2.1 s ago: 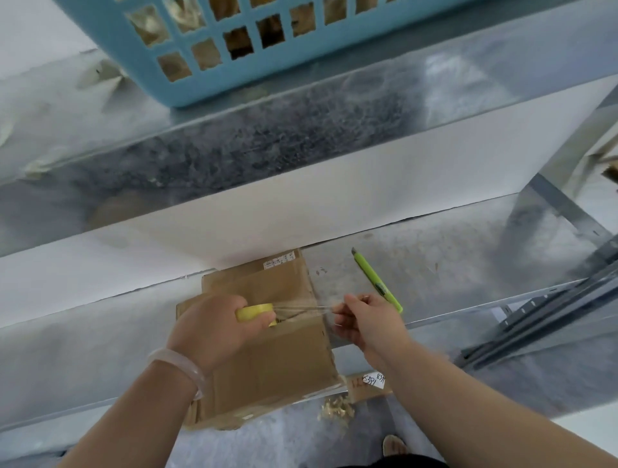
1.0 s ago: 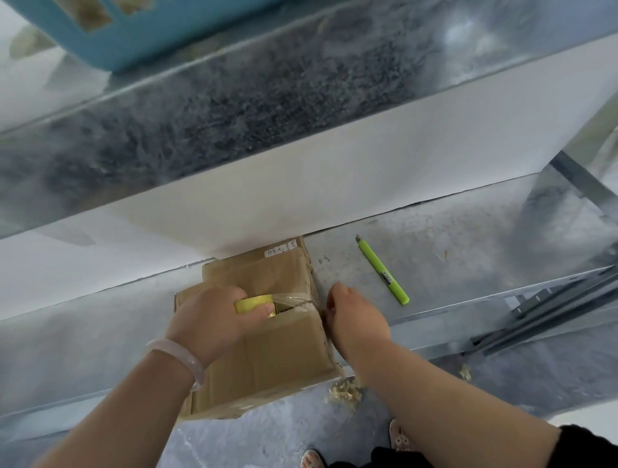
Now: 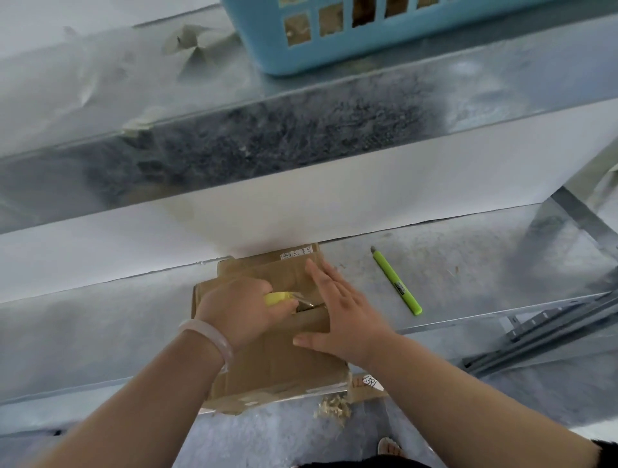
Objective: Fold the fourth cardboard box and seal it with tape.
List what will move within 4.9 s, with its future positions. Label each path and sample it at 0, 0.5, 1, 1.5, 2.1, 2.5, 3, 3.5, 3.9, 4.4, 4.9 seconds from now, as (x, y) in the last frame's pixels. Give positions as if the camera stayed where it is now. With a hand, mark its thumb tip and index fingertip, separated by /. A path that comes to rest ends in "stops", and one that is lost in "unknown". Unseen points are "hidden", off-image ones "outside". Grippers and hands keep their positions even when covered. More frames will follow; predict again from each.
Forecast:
yellow tape roll: (277, 300) (258, 305) (234, 303) (233, 304) (223, 309) (190, 311) (148, 333) (155, 340) (156, 334) (149, 341) (162, 343)
left hand: (295, 298)/(263, 312) (267, 306)/(251, 306) (259, 305)/(227, 303) (255, 304)/(225, 308) (238, 310)/(222, 307) (210, 312)/(172, 320) (160, 320)/(132, 341) (167, 331)/(142, 345) (169, 320)/(139, 340) (166, 329)/(145, 342) (180, 325)/(156, 340)
right hand: (293, 339)/(308, 257) (292, 336)/(297, 274) (293, 335)/(297, 277) (292, 342)/(300, 257) (294, 334)/(299, 265) (292, 335)/(298, 266) (291, 335)/(297, 267) (284, 344)/(295, 266) (285, 341)/(293, 272) (284, 343)/(293, 272) (283, 343)/(289, 273)

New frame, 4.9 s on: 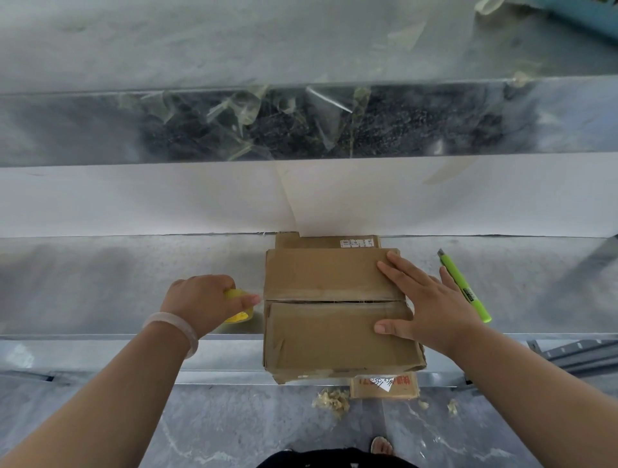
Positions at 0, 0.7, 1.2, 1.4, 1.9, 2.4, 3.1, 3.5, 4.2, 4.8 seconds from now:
yellow tape roll: (236, 306) (242, 305) (244, 301) (246, 301) (247, 298) (248, 298) (247, 299) (248, 303) (226, 319) (227, 334)
left hand: (257, 291)/(228, 302) (265, 295)/(259, 262) (270, 299)/(273, 247) (268, 299)/(277, 247) (271, 302)/(283, 252) (272, 300)/(282, 250) (271, 298)/(281, 249) (273, 299)/(283, 251) (252, 309)/(252, 286) (247, 318)/(249, 303)
right hand: (377, 326)/(381, 260) (346, 343)/(361, 279) (347, 334)/(357, 287) (345, 333)/(352, 290) (347, 328)/(345, 295) (323, 327)/(340, 280) (291, 329)/(306, 281) (285, 335)/(281, 289) stops

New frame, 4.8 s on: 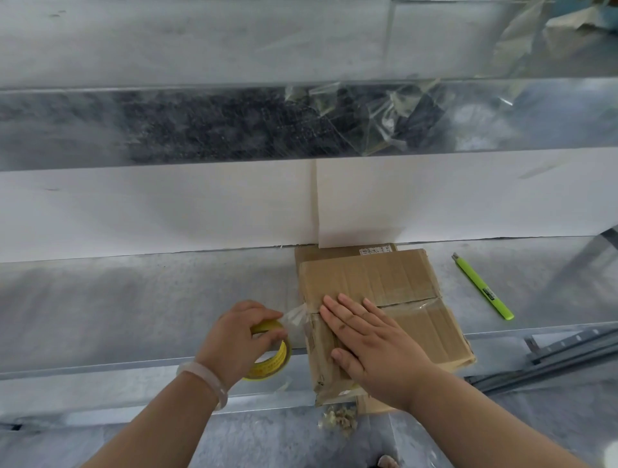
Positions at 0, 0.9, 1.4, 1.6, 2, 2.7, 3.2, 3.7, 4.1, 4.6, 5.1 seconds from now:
brown cardboard box: (377, 318) (379, 307) (379, 307) (379, 307) (379, 307) (379, 307) (379, 307) (379, 307) (379, 307) (383, 304) (387, 302)
yellow tape roll: (265, 350) (289, 361) (289, 359) (290, 358) (290, 355) (287, 349) (282, 351) (258, 320) (246, 295) (244, 303) (244, 303)
green utility knife: (483, 287) (483, 287) (487, 274) (350, 317) (312, 325) (305, 319) (299, 318) (294, 321) (295, 338) (496, 261) (469, 269)
left hand: (284, 331)/(283, 316) (308, 328)/(313, 339) (313, 325)/(318, 338) (313, 322)/(308, 340) (310, 323)/(313, 325) (307, 315)/(307, 317) (301, 310)/(300, 318) (273, 293)/(270, 296) (256, 315)/(258, 313) (306, 295)/(311, 307) (311, 298)/(319, 317)
right hand: (335, 347)/(323, 300) (483, 273)/(485, 259) (503, 301)/(489, 293) (353, 353)/(345, 309) (331, 366)/(324, 313) (339, 366)/(324, 305) (335, 368)/(317, 305) (324, 348)/(319, 299) (319, 357)/(309, 336) (501, 286)/(497, 270) (468, 307)/(466, 275)

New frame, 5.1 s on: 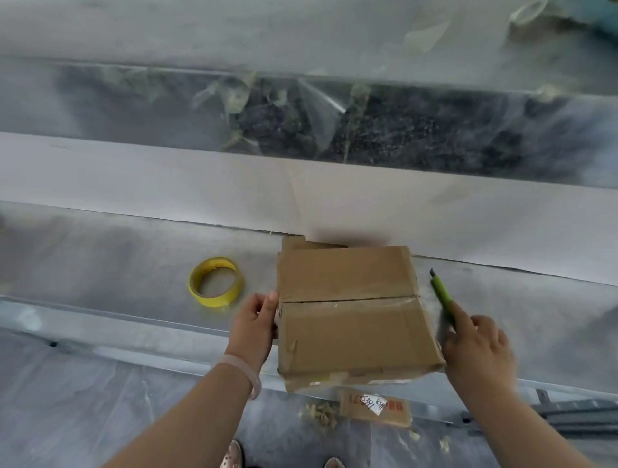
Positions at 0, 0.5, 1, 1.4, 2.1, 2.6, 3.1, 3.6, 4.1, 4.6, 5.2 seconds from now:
brown cardboard box: (352, 312) (352, 313) (344, 309) (345, 309) (345, 310) (341, 308) (341, 308) (347, 320) (340, 328) (338, 316) (325, 333)
green utility knife: (443, 296) (476, 312) stops
left hand: (273, 291)/(277, 310) (275, 295)/(281, 308) (318, 285)/(283, 276) (282, 279)/(287, 280) (332, 294)/(311, 257) (302, 275)/(263, 248) (286, 274)/(297, 267) (274, 281)/(293, 296) (285, 297)/(291, 299) (282, 302)/(289, 297) (259, 319)/(268, 311)
right hand: (447, 338)/(454, 302) (394, 289)/(392, 277) (373, 282)/(394, 285) (398, 281)/(401, 272) (367, 291)/(408, 256) (388, 276)/(388, 281) (402, 276)/(383, 294) (406, 301)/(392, 287) (394, 308)/(389, 298) (360, 234)/(363, 239) (369, 239)/(363, 251)

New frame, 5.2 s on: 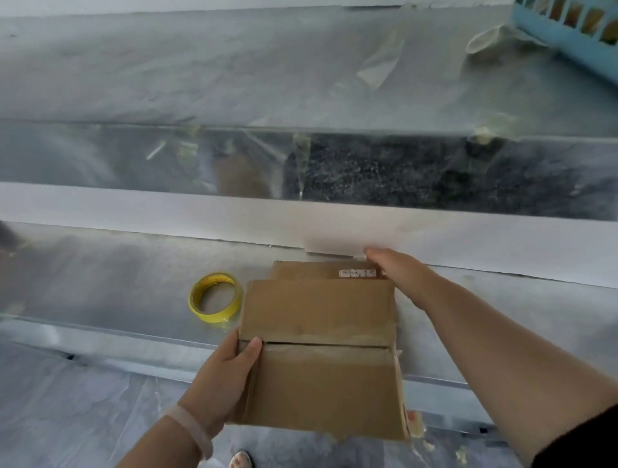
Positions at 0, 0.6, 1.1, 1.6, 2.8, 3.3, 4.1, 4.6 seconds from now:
brown cardboard box: (322, 349) (352, 373) (356, 302) (337, 291) stops
yellow tape roll: (215, 297) (215, 297) (215, 297) (215, 297) (189, 275) (170, 284) (181, 294) (187, 273)
left hand: (256, 336)/(265, 327) (278, 326)/(232, 285) (289, 317)/(261, 248) (208, 318)/(208, 295) (182, 297)/(198, 274) (162, 292)/(176, 293) (181, 306)/(151, 309) (213, 280)/(166, 284)
right hand: (365, 251)/(361, 263) (403, 430)/(416, 293) (376, 373)/(348, 260) (356, 343)/(341, 291) (232, 268)/(232, 282) (221, 262)/(228, 275) (323, 274)/(321, 299) (440, 295)/(437, 317)

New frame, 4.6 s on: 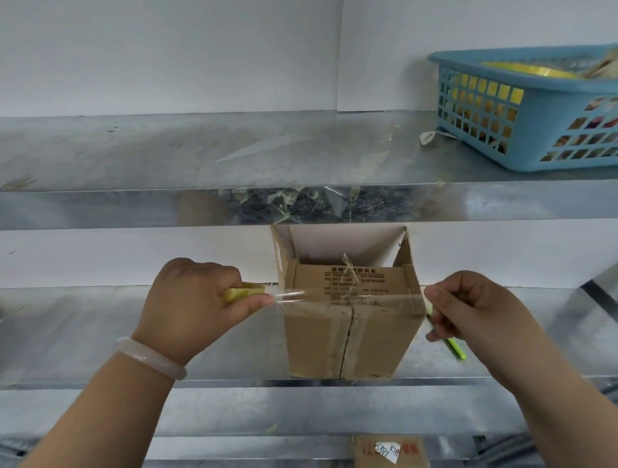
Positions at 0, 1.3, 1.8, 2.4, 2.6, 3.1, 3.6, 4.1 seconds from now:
yellow tape roll: (241, 293) (261, 301) stops
left hand: (269, 292)/(224, 305) (278, 297)/(245, 308) (278, 300)/(255, 314) (276, 299)/(251, 315) (279, 301)/(254, 316) (281, 296)/(255, 315) stops
right hand: (426, 285)/(428, 298) (427, 308)/(426, 324) (416, 311)/(405, 331) (422, 294)/(411, 275) (398, 316)/(388, 300) (409, 317)/(422, 287) (394, 308)/(387, 288) (347, 302)/(339, 287)

